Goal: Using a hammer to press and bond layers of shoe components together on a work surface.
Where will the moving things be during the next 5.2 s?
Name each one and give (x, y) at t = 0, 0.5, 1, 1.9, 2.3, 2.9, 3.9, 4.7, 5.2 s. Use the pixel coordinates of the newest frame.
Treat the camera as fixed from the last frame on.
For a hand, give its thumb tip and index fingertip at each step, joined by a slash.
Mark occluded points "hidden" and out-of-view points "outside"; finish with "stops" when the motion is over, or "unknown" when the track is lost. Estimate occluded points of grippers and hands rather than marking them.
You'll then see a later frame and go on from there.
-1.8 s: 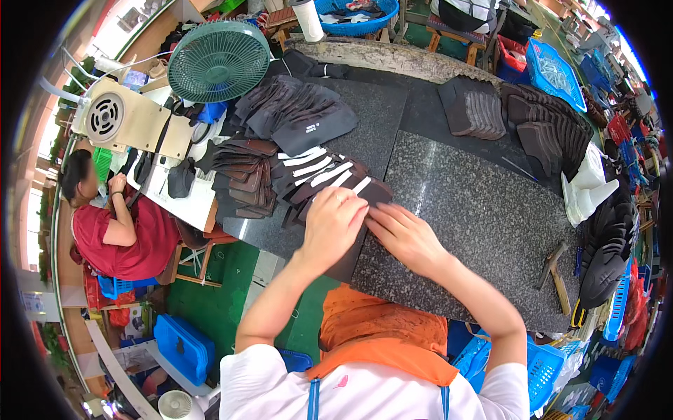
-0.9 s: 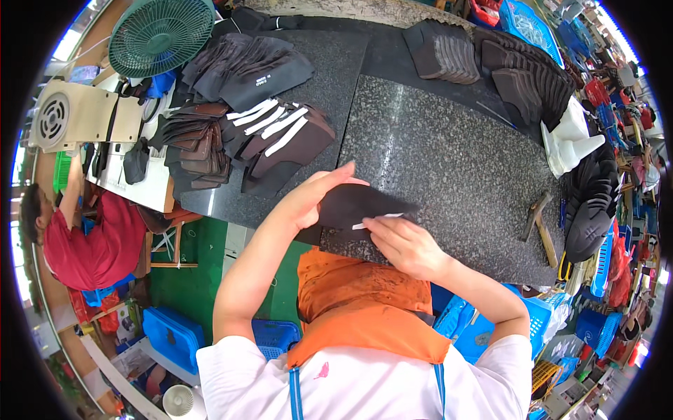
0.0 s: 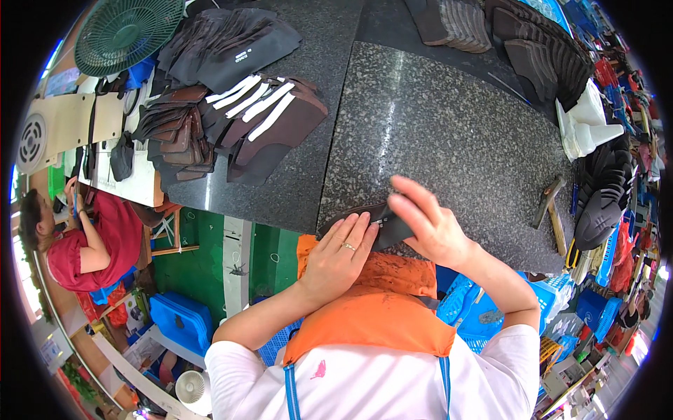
brown and black shoe piece with white tape: (279, 128) (279, 128) (279, 128) (391, 135) (380, 221) (382, 233) (385, 225) (381, 232) (381, 232)
brown and black shoe piece with white tape: hidden hidden hidden (282, 120) (282, 120) (282, 120) (282, 120) (307, 138) (379, 226)
left hand: (360, 247)/(370, 226) (368, 248)/(379, 229) (377, 256)/(386, 231) (311, 169)/(311, 180) (375, 202)/(367, 214) (347, 265)/(360, 245) (360, 260)/(374, 243) (279, 146)/(273, 130) (351, 194)/(329, 210)
right hand: (400, 227)/(393, 201) (410, 241)/(401, 215) (345, 145)/(328, 123) (412, 177)/(413, 168) (391, 258)/(367, 238) (385, 264)/(373, 246) (391, 266)/(390, 235) (344, 152)/(327, 141) (395, 262)/(380, 243)

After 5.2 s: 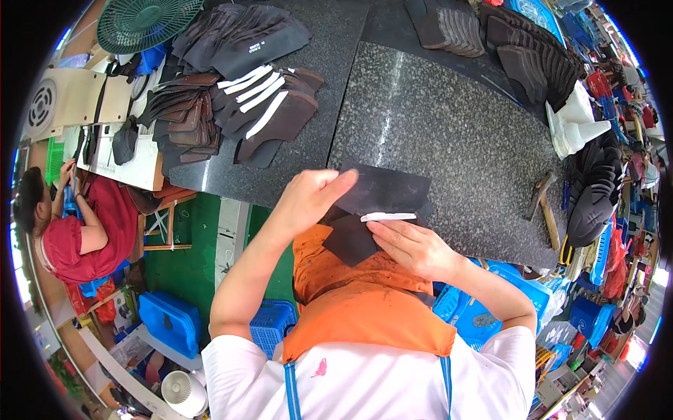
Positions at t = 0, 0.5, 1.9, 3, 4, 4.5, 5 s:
brown and black shoe piece with white tape: (379, 210) (384, 227) (382, 218) (265, 48) stops
brown and black shoe piece with white tape: (273, 122) (273, 122) (273, 122) (289, 115) (367, 179) (367, 208) (374, 202)
left hand: (351, 181)/(329, 199) (348, 251)/(345, 245) (356, 263)/(357, 240) (279, 114)/(271, 103) (359, 168)/(354, 174) (334, 229)/(347, 211) (344, 223)/(355, 202)
right hand: (392, 252)/(378, 232) (380, 262)/(371, 244) (376, 264)/(374, 231) (329, 150)/(313, 133) (380, 229)/(361, 206) (373, 237)/(363, 221) (392, 215)/(391, 173)

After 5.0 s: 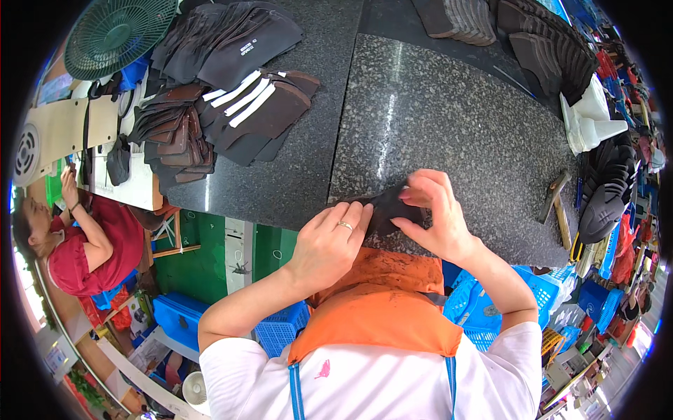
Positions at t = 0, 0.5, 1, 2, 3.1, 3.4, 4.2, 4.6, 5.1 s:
brown and black shoe piece with white tape: (383, 212) (384, 214) (373, 214) (317, 215) hidden hidden hidden hidden hidden
brown and black shoe piece with white tape: (260, 115) (260, 115) (260, 115) (367, 199) (375, 221) (378, 218) (381, 218) (375, 219) (370, 213)
left hand: (352, 234)/(363, 212) (356, 239)/(369, 219) (348, 260)/(360, 232) (321, 177)/(324, 186) (350, 245)/(348, 239) (353, 247)/(353, 238) (360, 247)/(373, 223) (355, 246)/(362, 227) (386, 264)/(398, 222)
right hand: (402, 223)/(401, 182) (413, 228)/(399, 206) (413, 236)/(406, 202) (412, 239)/(395, 220) (381, 259)/(373, 241) (401, 232)/(402, 210) (392, 256)/(393, 219) (396, 244)/(399, 215) (407, 221)/(404, 199)

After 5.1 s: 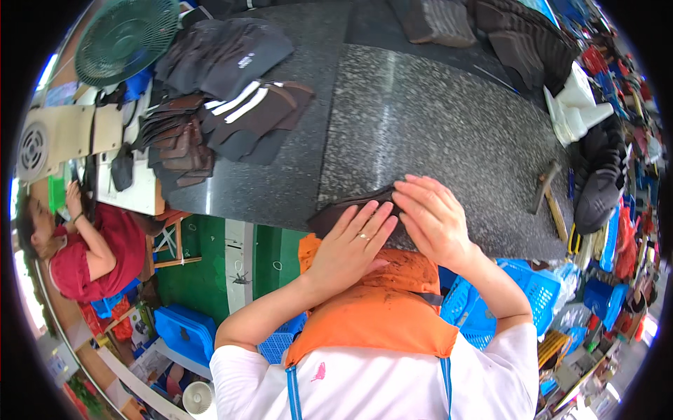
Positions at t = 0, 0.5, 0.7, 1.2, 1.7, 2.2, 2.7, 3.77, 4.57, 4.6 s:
brown and black shoe piece with white tape: (252, 115) (270, 118) (321, 168) (367, 209) (373, 232) (372, 225) (380, 227) (386, 215) (247, 65) (258, 70)
left hand: (381, 263)/(392, 220) (255, 131)/(249, 115) (263, 138)/(254, 124) (356, 196)/(362, 197) (346, 267)/(358, 243) (353, 259)/(362, 232) (358, 258)/(368, 240) (338, 226)/(330, 194) (226, 80)/(215, 65) (238, 94)/(226, 80)
right hand: (399, 217)/(395, 194) (291, 142)/(279, 133) (364, 173)/(348, 163) (387, 259)/(368, 235) (374, 269)/(367, 245) (397, 242)/(386, 211) (409, 252)/(396, 232) (314, 267)/(312, 204) (418, 195)/(427, 163) (410, 194)/(416, 163)

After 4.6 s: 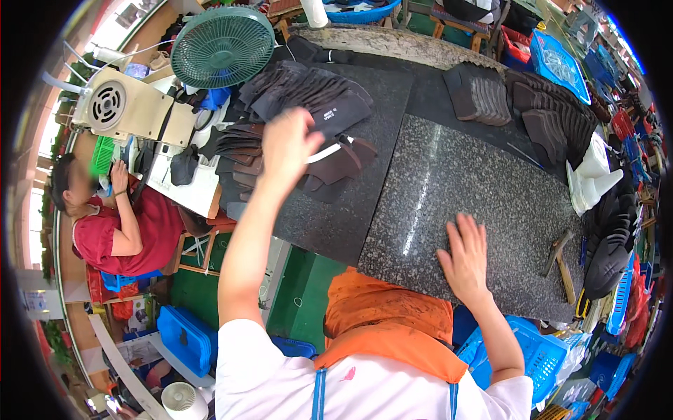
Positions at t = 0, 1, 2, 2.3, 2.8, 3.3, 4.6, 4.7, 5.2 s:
brown and black shoe piece with white tape: (328, 162) (332, 168) (416, 214) (419, 235) (424, 255) (429, 253) (425, 251) (426, 255) (418, 259)
brown and black shoe piece with white tape: hidden (307, 146) (312, 192) stops
left hand: (310, 136)/(303, 121) (300, 149)/(310, 141) (370, 194)/(370, 192) (395, 217)/(386, 201) (400, 278)/(399, 273) (403, 274)/(405, 269) (409, 277)/(420, 261) (409, 273)/(419, 260) (380, 281)/(386, 268)
right hand: (439, 250)/(448, 223) (364, 170)/(345, 156) (446, 243)/(437, 226) (427, 274)/(414, 251) (411, 288)/(415, 267) (444, 264)/(451, 237) (432, 283)/(433, 261) (428, 282)/(429, 260) (444, 280)/(450, 255)

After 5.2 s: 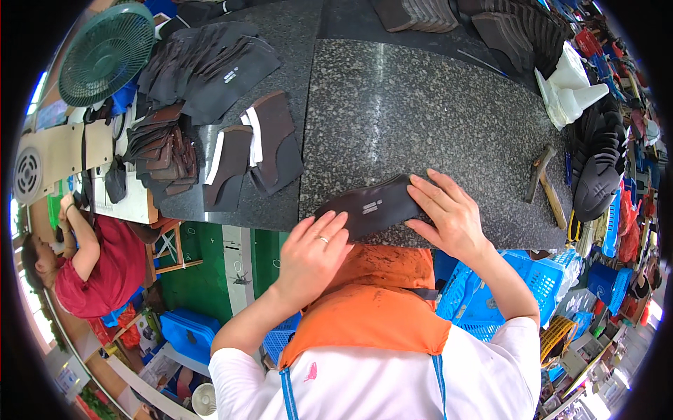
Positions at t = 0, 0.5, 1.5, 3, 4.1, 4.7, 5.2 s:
brown and black shoe piece with white tape: (370, 208) (350, 221) (350, 221) hidden hidden hidden hidden
brown and black shoe piece with white tape: (227, 164) (239, 176) (323, 148) (362, 217) (368, 217) (351, 221) (360, 217)
brown and black shoe piece with white tape: (273, 141) (273, 141) (273, 141) (273, 141) (273, 141) (273, 141) (240, 146)
left hand: (335, 238)/(337, 224) (230, 176)/(219, 163) (358, 221)/(367, 184) (337, 249)/(347, 223) (347, 243)/(355, 228) (327, 253)/(333, 238) (259, 167)/(238, 145)
right hand: (409, 223)/(411, 194) (278, 180)/(243, 158) (362, 164)/(368, 153) (376, 249)/(363, 230) (396, 237)/(379, 215) (393, 238)/(383, 210) (268, 135)/(252, 126)

